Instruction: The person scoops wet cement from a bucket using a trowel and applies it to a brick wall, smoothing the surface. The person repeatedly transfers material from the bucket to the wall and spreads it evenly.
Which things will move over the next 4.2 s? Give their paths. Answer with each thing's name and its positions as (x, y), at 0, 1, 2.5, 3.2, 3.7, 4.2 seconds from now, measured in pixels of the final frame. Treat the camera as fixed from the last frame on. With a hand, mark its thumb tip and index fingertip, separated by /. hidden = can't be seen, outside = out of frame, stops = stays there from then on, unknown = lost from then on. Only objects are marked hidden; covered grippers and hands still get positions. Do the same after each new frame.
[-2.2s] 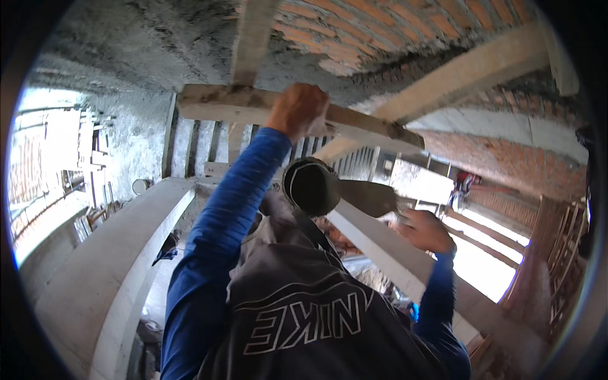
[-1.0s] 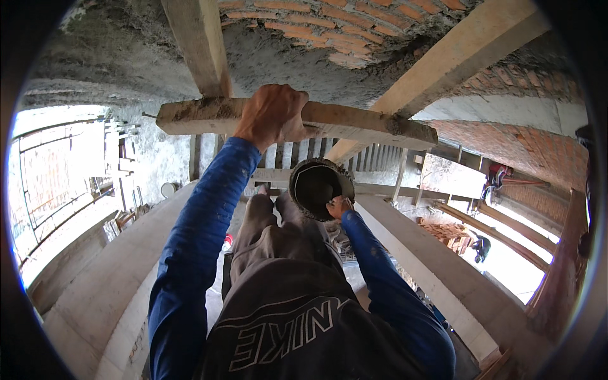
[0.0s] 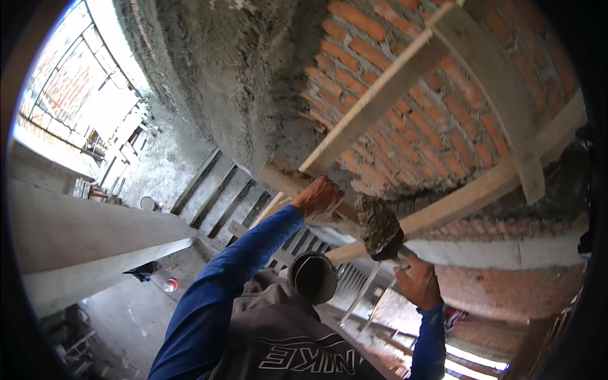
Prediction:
pointed steel trowel with wooden handle: (383, 236) (266, 38) (314, 288) (308, 289) (301, 286) (336, 287)
left hand: (340, 214)/(334, 196) (343, 197)/(342, 197) (336, 219)/(325, 195) stops
right hand: (398, 268)/(405, 265) (268, 44)/(277, 49) (317, 303)/(320, 299) (304, 298)/(311, 297) (306, 305)/(310, 301) (343, 313)/(349, 309)

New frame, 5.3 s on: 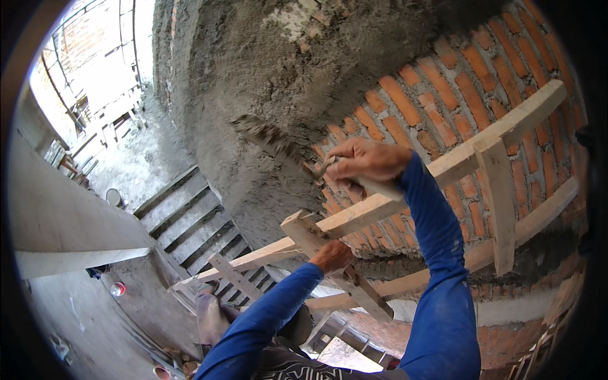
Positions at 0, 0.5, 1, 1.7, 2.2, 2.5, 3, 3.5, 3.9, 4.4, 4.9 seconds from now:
pointed steel trowel with wooden handle: (293, 158) (387, 52) (298, 106) (341, 68) (349, 62) (286, 96) (306, 106) (346, 95) (376, 82) (275, 102) (320, 103)
right hand: (339, 173)/(347, 180) (399, 75)/(400, 80) (310, 115)/(317, 114) (352, 86)/(360, 82) (374, 73)/(384, 71) (329, 100)/(332, 114) (323, 112)/(331, 109) (361, 101)/(368, 98) (395, 88)/(402, 85) (315, 111)/(316, 123) (338, 109)/(347, 110)

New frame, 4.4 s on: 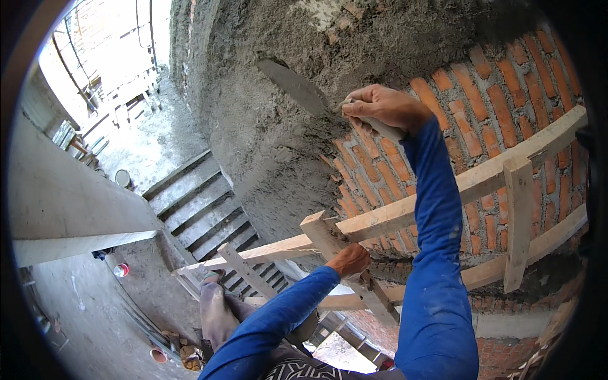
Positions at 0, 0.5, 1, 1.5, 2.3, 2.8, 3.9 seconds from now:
pointed steel trowel with wooden handle: (306, 95) (346, 98) (365, 102) (400, 76) (441, 116) (333, 345) (275, 324)
left hand: (362, 260)/(358, 261) (363, 260)/(360, 260) (362, 261)/(358, 262) (359, 260)/(353, 262) (356, 258)/(352, 259) (352, 280)/(344, 257) (350, 278)/(344, 256)
right hand: (349, 109)/(349, 121) (365, 106)/(373, 107) (391, 108)/(396, 106) (425, 82)/(430, 80) (449, 152)/(446, 152) (335, 369)/(341, 362) (275, 331)/(276, 332)

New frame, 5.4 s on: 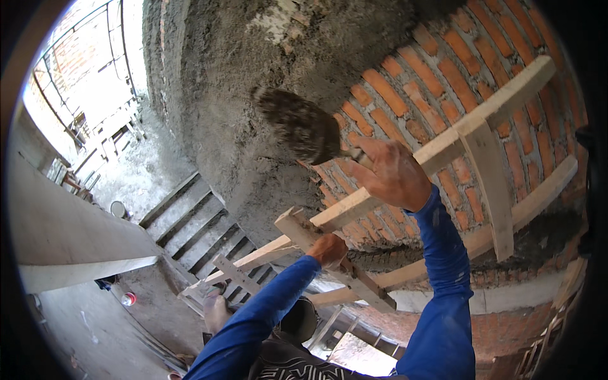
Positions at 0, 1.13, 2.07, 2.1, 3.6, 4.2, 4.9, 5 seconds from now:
pointed steel trowel with wooden handle: (312, 136) (368, 312) (291, 332) (292, 329) (380, 261) (266, 115) (285, 87) (291, 86)
left hand: (337, 256)/(333, 252) (335, 266)/(330, 250) (336, 270)/(327, 248) (336, 270)/(327, 248) (331, 251)/(331, 251) (348, 253)/(346, 254) (359, 252)/(361, 245) (360, 253)/(361, 248)
right hand: (353, 170)/(363, 161) (381, 340)/(383, 340) (291, 340)/(295, 335) (292, 340)/(296, 334) (396, 295)/(403, 293) (284, 128)/(294, 127) (290, 106)/(297, 111) (296, 104)/(302, 107)

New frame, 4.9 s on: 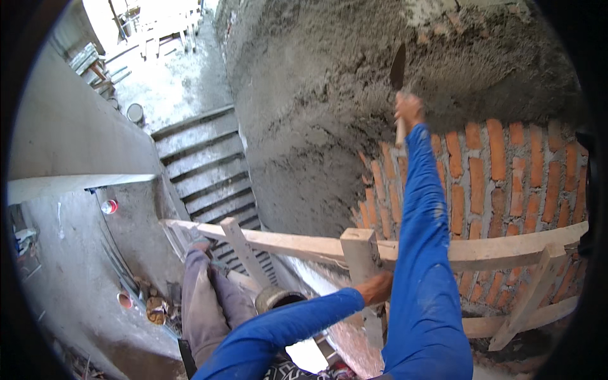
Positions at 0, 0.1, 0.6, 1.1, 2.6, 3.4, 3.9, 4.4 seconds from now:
pointed steel trowel with wooden handle: (398, 74) (403, 76) (349, 111) (375, 105) (475, 187) (283, 309) (278, 324) (260, 318)
left hand: (390, 288)/(395, 281) (388, 287)/(390, 282) (371, 298)/(385, 288) (384, 294)/(395, 285) (376, 281)/(372, 281) (365, 301)/(368, 275) stops
right hand: (394, 98)/(395, 105) (400, 99)/(402, 105) (352, 125)/(359, 128) (379, 119)/(386, 121) (474, 240)/(467, 236) (272, 314)/(272, 315) (272, 327)/(270, 328) (257, 325)/(257, 326)

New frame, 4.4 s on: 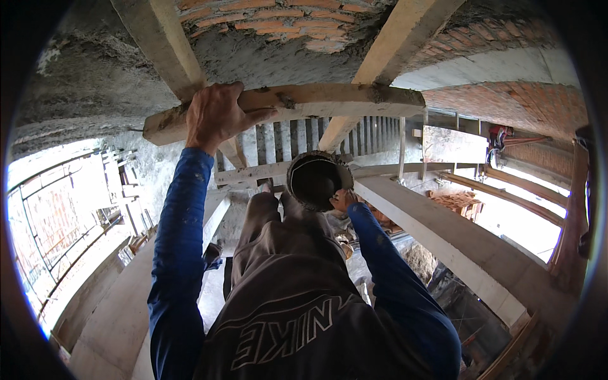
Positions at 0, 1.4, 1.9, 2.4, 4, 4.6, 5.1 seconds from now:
pointed steel trowel with wooden handle: (329, 190) (76, 55) hidden hidden (323, 40) stops
black cement bucket: (319, 180) (319, 180) (319, 180) (319, 180) (276, 192) (209, 210) (156, 252)
left hand: (273, 115)/(237, 102) (266, 92)/(262, 92) (267, 83)/(266, 86) (265, 89)/(263, 90) (276, 198)/(275, 206) (195, 227)/(202, 239) (140, 268)/(149, 290)
right hand: (331, 199)/(338, 197) (99, 24)/outside unknown

